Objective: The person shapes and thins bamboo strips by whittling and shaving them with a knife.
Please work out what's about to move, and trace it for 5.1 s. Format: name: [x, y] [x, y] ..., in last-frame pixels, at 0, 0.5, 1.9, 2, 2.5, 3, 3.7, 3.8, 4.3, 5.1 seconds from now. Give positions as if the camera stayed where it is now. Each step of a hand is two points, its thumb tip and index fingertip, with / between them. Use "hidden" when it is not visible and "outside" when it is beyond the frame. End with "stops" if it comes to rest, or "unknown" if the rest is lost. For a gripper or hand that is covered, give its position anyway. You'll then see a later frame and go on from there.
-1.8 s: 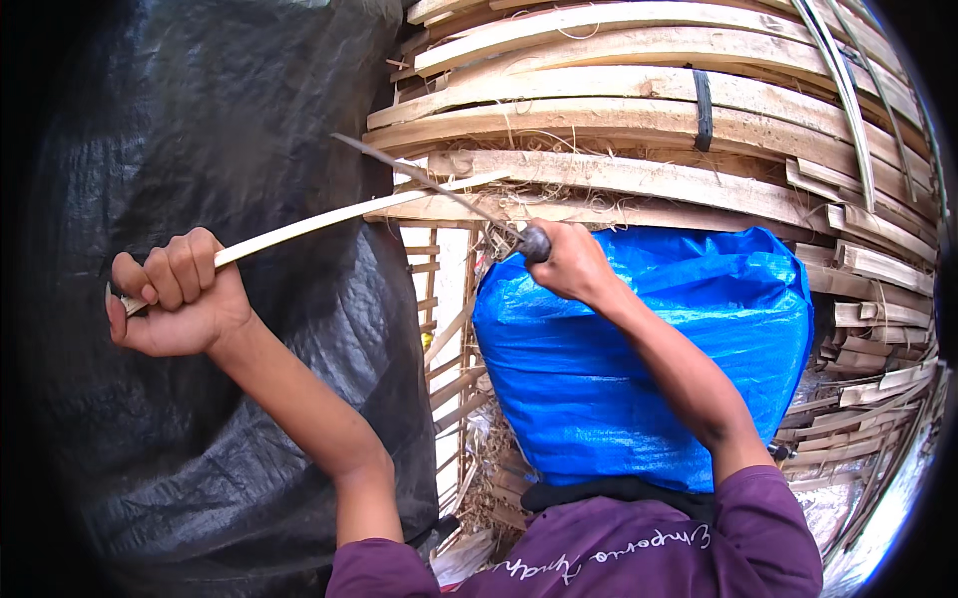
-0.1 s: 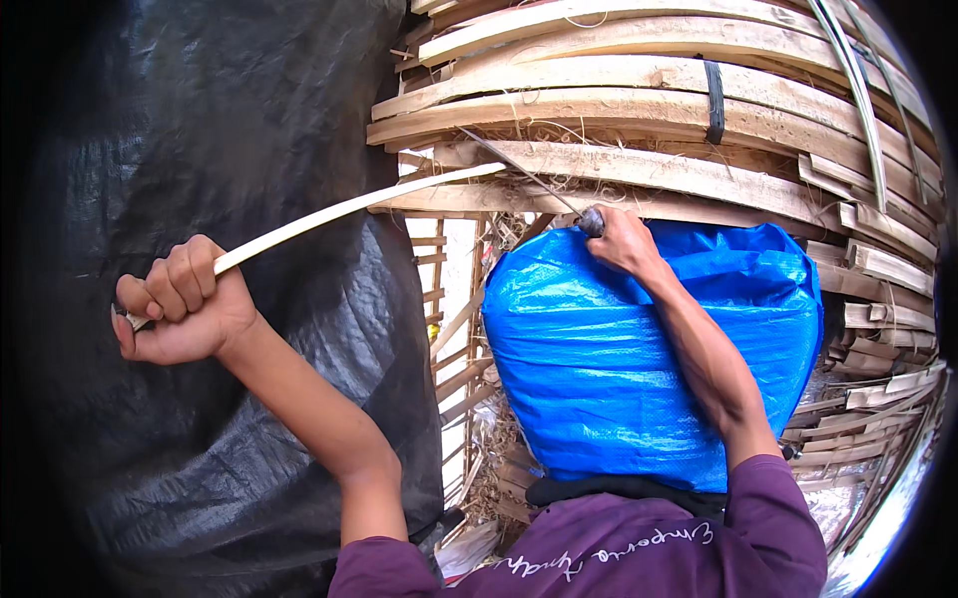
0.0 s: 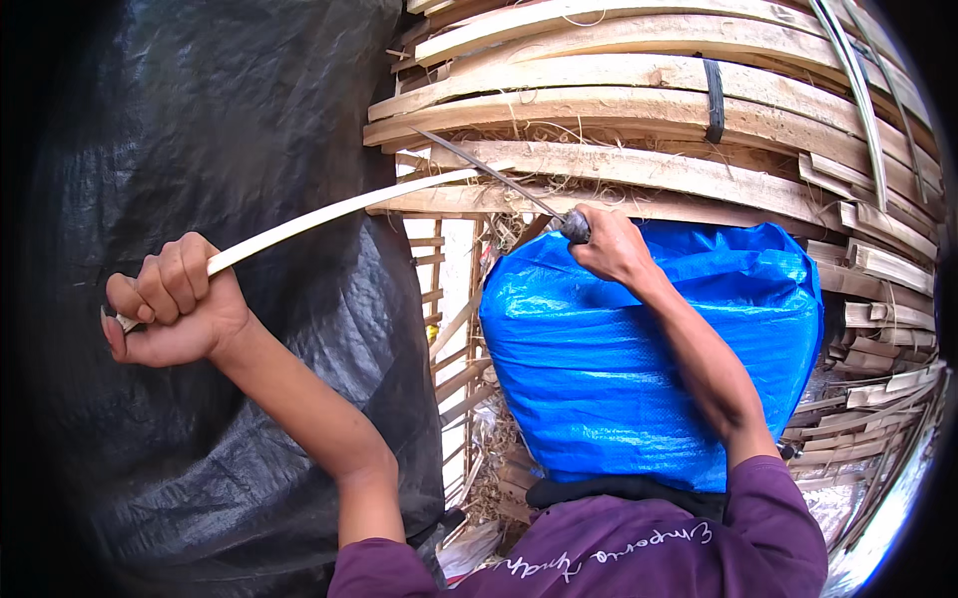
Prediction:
thin bamboo strip: [307, 221] [304, 226] [337, 232] [338, 229] [360, 234] [355, 241] [369, 261] [371, 256] [362, 255] [275, 214]
long knife with dark handle: [512, 184] [529, 190] [515, 188] [533, 185] [541, 181] [534, 180] [519, 179] [469, 205] [497, 206] [447, 193]
left hand: [104, 329]/[139, 331] [102, 344]/[139, 342] [128, 433]/[148, 383] [128, 431]/[149, 381] [162, 475]/[175, 412] [172, 483]/[184, 430] [212, 516]/[217, 452] [208, 515]/[214, 451] [192, 505]/[204, 449] [88, 299]/[132, 270]
right hand: [575, 244]/[571, 230] [579, 259]/[580, 247] [576, 247]/[581, 244] [590, 247]/[596, 244] [591, 249]/[598, 247] [588, 253]/[592, 249] [596, 239]/[598, 233] [570, 263]/[570, 256] [581, 272]/[586, 264] [528, 283]/[529, 271]

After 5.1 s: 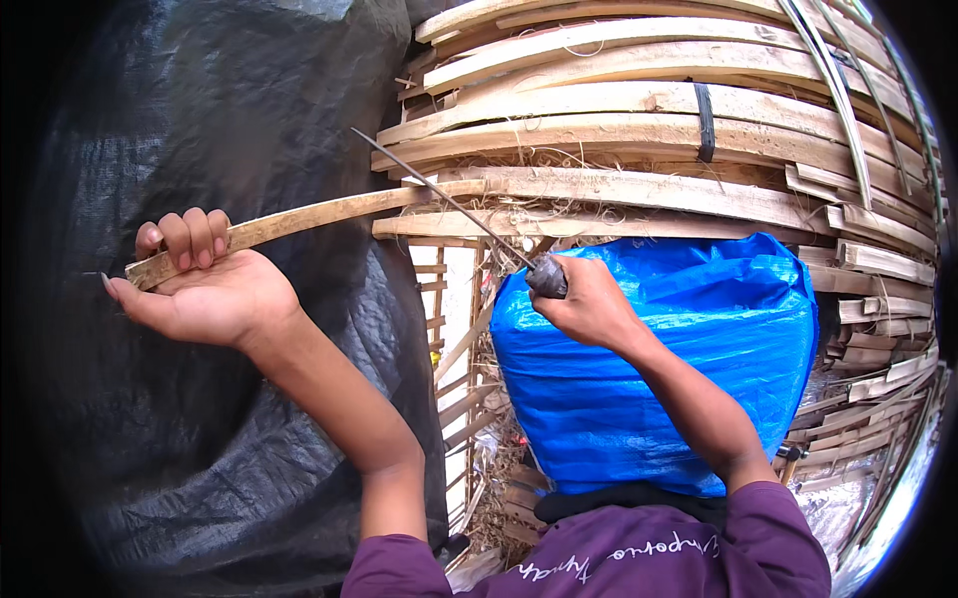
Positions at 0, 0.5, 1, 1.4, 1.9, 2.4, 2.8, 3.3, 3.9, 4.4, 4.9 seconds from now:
thin bamboo strip: [311, 215] [325, 223] [331, 247] [332, 253] [346, 261] [349, 268] [355, 275] [349, 275] [352, 281] stops
long knife with dark handle: [464, 212] [522, 215] [521, 217] [491, 228] [504, 212] [504, 217] [499, 222] [501, 223] [472, 232] [508, 213] [497, 223]
left hand: [110, 275]/[163, 252] [148, 278]/[177, 274] [167, 320]/[187, 314] [162, 314]/[193, 326] [193, 309]/[200, 340] [199, 325]/[208, 354] [205, 344]/[217, 363] [200, 341]/[212, 364] [207, 345]/[218, 373] stops
right hand: [540, 297]/[541, 286] [563, 285]/[562, 275] [557, 284]/[559, 280] [550, 283]/[551, 276] [553, 282]/[552, 273] [552, 281]/[552, 272] [552, 283]/[550, 273] [555, 282]/[553, 270] [547, 284]/[546, 273] [554, 277]/[553, 268] [557, 279]/[558, 271]

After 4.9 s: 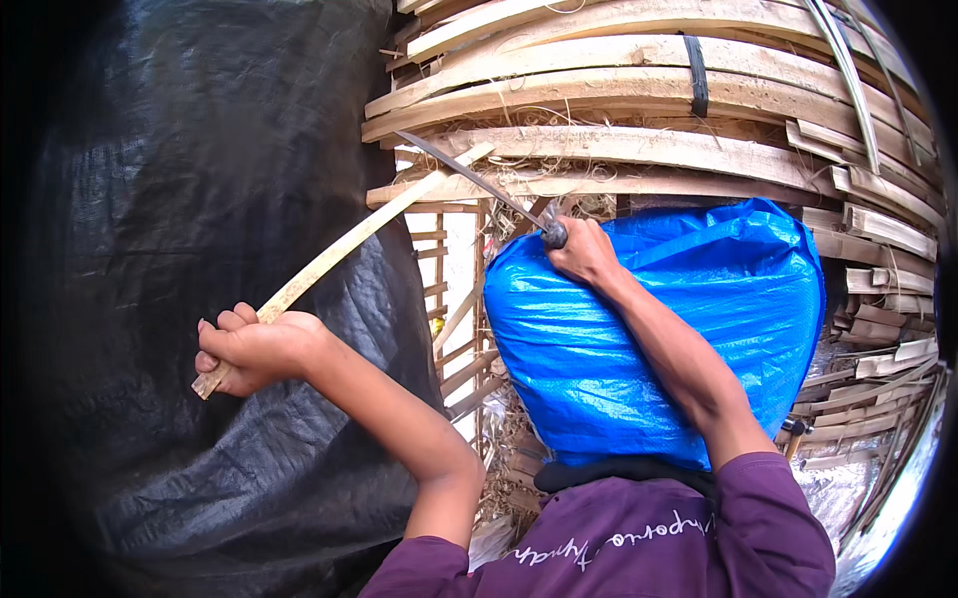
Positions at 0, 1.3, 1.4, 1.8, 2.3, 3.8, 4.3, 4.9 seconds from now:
thin bamboo strip: [340, 248] [352, 263] [353, 262] [353, 260] [352, 261] [336, 259] [336, 257] [345, 255]
long knife with dark handle: [488, 187] [491, 170] [467, 183] [503, 164] [511, 168] [396, 233] [456, 187] [483, 178]
left hand: [204, 319]/[215, 354] [223, 342]/[238, 366] [219, 346]/[232, 368] [215, 345]/[229, 364] [221, 344]/[233, 363] [204, 327]/[216, 348] [202, 321]/[219, 350] [207, 329]/[219, 350]
right hand: [551, 241]/[552, 233] [547, 233]/[548, 226] [534, 243]/[536, 235] [555, 226]/[555, 220] [565, 228]/[568, 224] [505, 279]/[503, 265] [542, 243]/[543, 238] [557, 235]/[562, 229]

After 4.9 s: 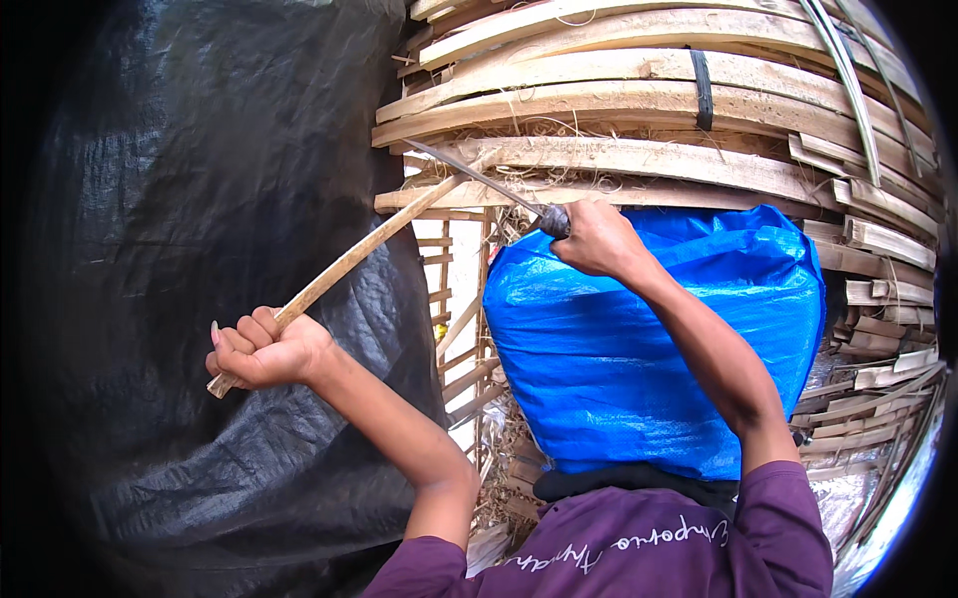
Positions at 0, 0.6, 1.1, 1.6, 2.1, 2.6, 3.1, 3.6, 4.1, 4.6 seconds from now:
thin bamboo strip: [353, 256] [350, 247] [339, 250] [345, 247] [349, 247] [353, 247] [353, 242] [360, 235] [298, 268] [329, 298]
long knife with dark handle: [493, 184] [512, 180] [367, 254] [383, 235] [416, 214] [462, 189] [486, 184] [534, 179] [522, 172] [297, 321]
left hand: [213, 323]/[224, 345] [204, 315]/[220, 341] [181, 324]/[223, 344] [171, 376]/[225, 348] unknown
right hand: [564, 243]/[569, 237] [576, 244]/[581, 240] [487, 317]/[487, 305] [501, 304]/[504, 297] [521, 287]/[524, 283] [541, 260]/[546, 256] [567, 246]/[570, 242] [589, 242]/[593, 235] [589, 248]/[588, 232] [440, 413]/[433, 375]

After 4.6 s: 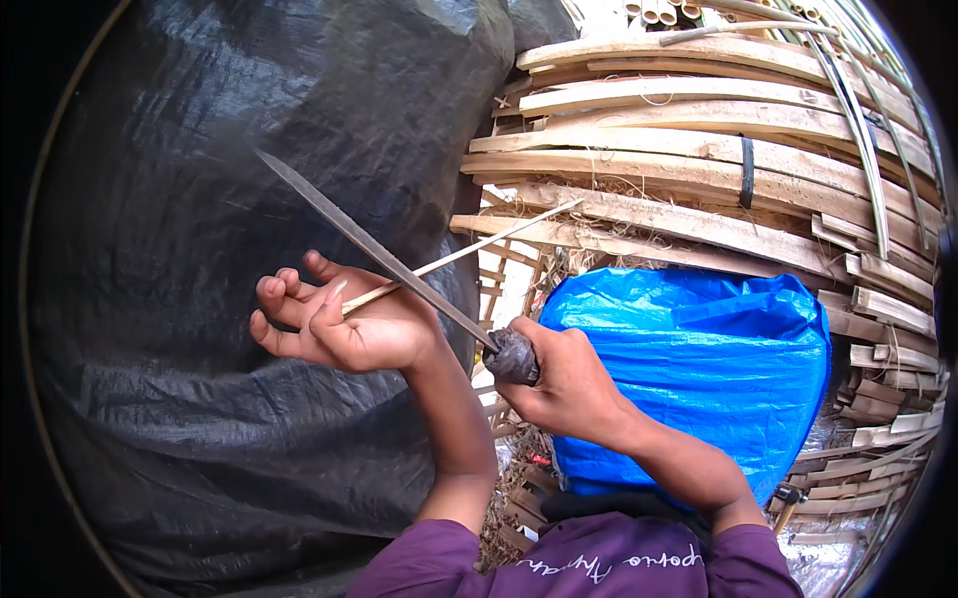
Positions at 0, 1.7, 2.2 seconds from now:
long knife with dark handle: [404, 275] [518, 245] [430, 265]
left hand: [324, 289]/[253, 308] [317, 306]/[272, 303] [321, 289]/[269, 288]
right hand: [505, 381]/[506, 349] [584, 331]/[581, 323] [533, 352]/[527, 334]

